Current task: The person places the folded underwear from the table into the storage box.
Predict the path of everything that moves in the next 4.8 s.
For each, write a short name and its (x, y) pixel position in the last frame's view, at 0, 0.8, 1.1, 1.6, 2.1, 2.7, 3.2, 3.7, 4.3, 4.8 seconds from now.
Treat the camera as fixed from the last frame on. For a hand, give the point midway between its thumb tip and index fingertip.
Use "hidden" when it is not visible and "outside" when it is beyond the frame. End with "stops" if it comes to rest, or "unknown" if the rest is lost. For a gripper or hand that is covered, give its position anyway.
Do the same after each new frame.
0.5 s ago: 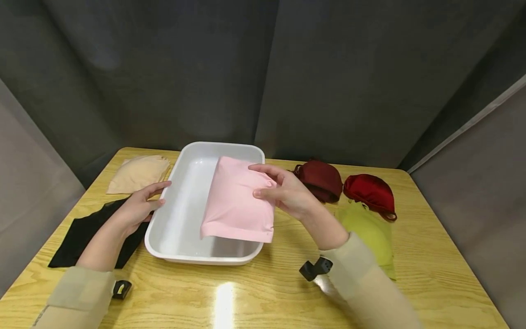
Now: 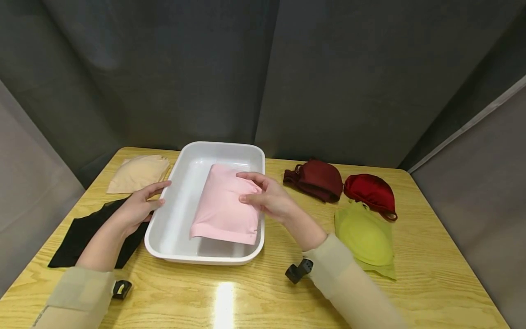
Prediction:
folded pink bra: (227, 205) (214, 217) (211, 223) (206, 226) stops
right hand: (247, 188) (227, 200) (224, 205) (221, 209) (220, 215) (221, 215) (224, 210) (227, 203) (233, 199) (244, 194)

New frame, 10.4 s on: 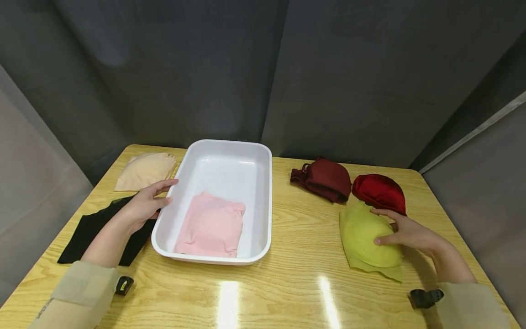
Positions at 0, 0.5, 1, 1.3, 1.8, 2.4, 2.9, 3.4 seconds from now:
folded yellow-green bra: (370, 239) (371, 237) (370, 233) (369, 231) (366, 228) (361, 223) (358, 215) (350, 202)
right hand: (378, 222) (380, 219) (382, 213) (379, 212) (378, 211) (376, 206) (374, 198) (370, 185)

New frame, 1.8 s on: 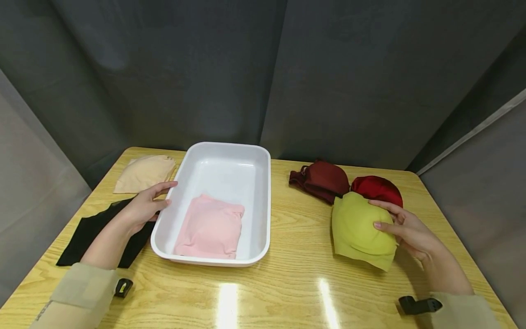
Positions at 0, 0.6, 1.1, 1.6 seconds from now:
folded yellow-green bra: (364, 229) (359, 224) (356, 216) (348, 203)
right hand: (376, 212) (374, 207) (372, 199) (368, 187)

